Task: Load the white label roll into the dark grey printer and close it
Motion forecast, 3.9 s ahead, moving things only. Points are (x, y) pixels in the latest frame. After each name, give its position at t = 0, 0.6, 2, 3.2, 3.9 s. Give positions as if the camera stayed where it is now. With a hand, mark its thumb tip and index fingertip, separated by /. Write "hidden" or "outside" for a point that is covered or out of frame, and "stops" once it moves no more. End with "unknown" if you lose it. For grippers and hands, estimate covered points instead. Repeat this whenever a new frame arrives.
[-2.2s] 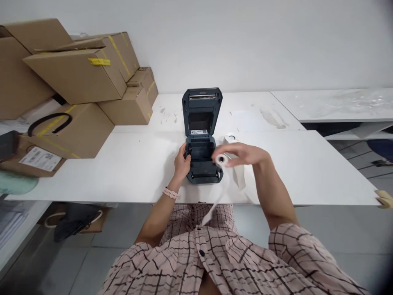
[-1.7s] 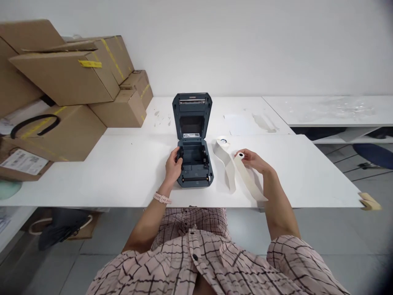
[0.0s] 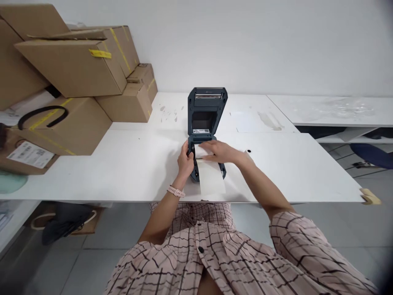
dark grey label printer: (205, 143) (204, 142) (206, 155) stops
left hand: (192, 153)/(189, 140) (193, 150)/(191, 142) (199, 163)/(188, 153) (208, 190)/(201, 199) (200, 176)/(188, 161)
right hand: (202, 159)/(197, 148) (201, 184)/(197, 167) (220, 164)/(220, 151) (221, 166)/(229, 149) (235, 165)/(234, 154)

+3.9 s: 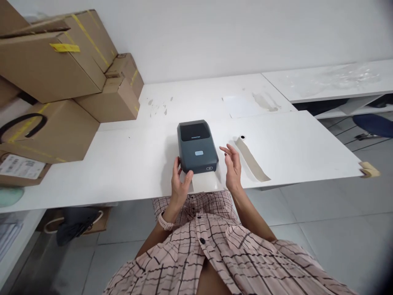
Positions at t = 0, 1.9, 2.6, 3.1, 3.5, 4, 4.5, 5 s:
dark grey label printer: (197, 147) (195, 132) stops
small narrow white label roll: (241, 139) (241, 139) (241, 139) (241, 139) (226, 135) (194, 147) stops
large wide white label roll: hidden (193, 142) (226, 129) stops
left hand: (192, 169)/(179, 155) (185, 150)/(183, 136) (185, 150)/(181, 136) (185, 150)/(181, 135) (185, 150)/(181, 135) (186, 149)/(181, 135) (188, 146)/(181, 136) (190, 145)/(182, 135)
right hand: (226, 154)/(225, 142) (194, 148)/(177, 130) (226, 133)/(223, 116) (245, 138)/(241, 132) (223, 145)/(212, 138) (196, 148)/(190, 142) (203, 167)/(196, 164) (202, 169)/(194, 166)

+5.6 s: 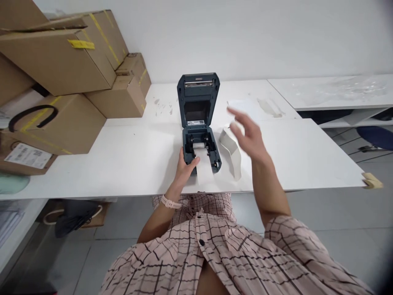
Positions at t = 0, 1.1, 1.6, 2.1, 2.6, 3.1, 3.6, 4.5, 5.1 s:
dark grey label printer: (200, 137) (201, 147) (201, 146) (202, 146) (203, 146) (200, 138) stops
small narrow white label roll: (199, 147) (199, 147) (199, 147) (199, 147) (199, 147) (199, 147) (199, 147) (202, 149) (246, 142)
left hand: (199, 155)/(185, 144) (196, 156)/(189, 147) (195, 175)/(196, 184) (203, 180)/(199, 190) (192, 164)/(183, 150) (194, 142)/(182, 126) (195, 147)/(183, 128) (187, 148)/(183, 130) (187, 148)/(185, 132)
right hand: (229, 125)/(223, 109) (213, 152)/(218, 140) (214, 152)/(216, 139) (207, 160)/(206, 145) (219, 162)/(220, 144) (226, 86)/(220, 68) (217, 68)/(212, 62) (205, 151)/(193, 148) (244, 146)/(241, 140)

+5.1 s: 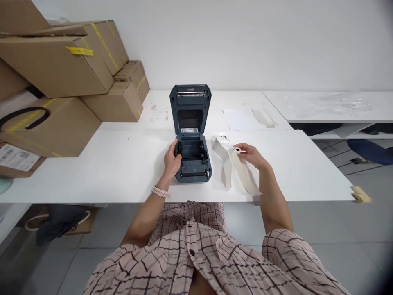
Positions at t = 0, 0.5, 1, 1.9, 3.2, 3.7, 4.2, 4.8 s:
dark grey label printer: (192, 144) (191, 145) (193, 144) (193, 142) (190, 153) stops
large wide white label roll: (222, 142) (222, 140) (204, 136) (183, 152) hidden hidden hidden hidden
left hand: (179, 156)/(177, 139) (180, 156)/(175, 137) (180, 156)/(175, 138) (180, 155)/(173, 138) (170, 167)/(165, 157) (183, 168)/(173, 157) (186, 184)/(183, 184) (182, 183)/(177, 195)
right hand: (235, 156)/(234, 149) (226, 147)/(220, 131) (213, 134)/(204, 114) (187, 170)/(184, 155) (208, 147)/(203, 143) (202, 166)/(211, 153) (205, 166)/(211, 153) (197, 170)/(201, 152)

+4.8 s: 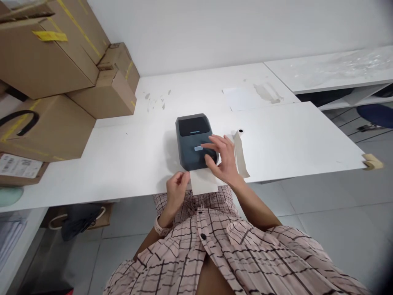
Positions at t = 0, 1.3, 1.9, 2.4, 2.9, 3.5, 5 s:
dark grey label printer: (196, 143) (198, 140) (194, 128) stops
small narrow white label roll: (239, 134) (239, 134) (239, 134) (239, 134) (239, 134) hidden (192, 143)
large wide white label roll: hidden hidden (195, 137) (194, 138) (222, 118) (221, 123) (221, 123)
left hand: (189, 172)/(186, 184) (172, 152)/(169, 137) (184, 145)/(179, 136) (181, 145)/(182, 141) (181, 145)/(182, 140) (181, 145)/(182, 139) (189, 142)/(182, 134)
right hand: (204, 157)/(206, 137) (232, 141)/(223, 127) (192, 87)/(202, 56) (192, 147)/(177, 127) (223, 125)/(219, 97) unknown

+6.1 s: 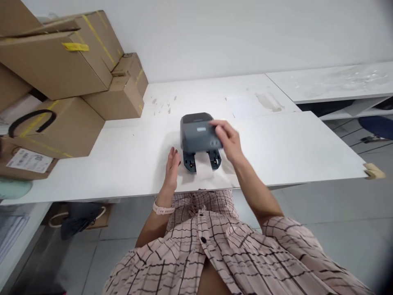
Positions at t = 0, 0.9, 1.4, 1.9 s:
left hand: (178, 153)/(174, 146) (198, 176)/(199, 182) unknown
right hand: (218, 125)/(209, 120) (212, 152)/(209, 140) (198, 166)/(194, 157) (222, 156)/(221, 141)

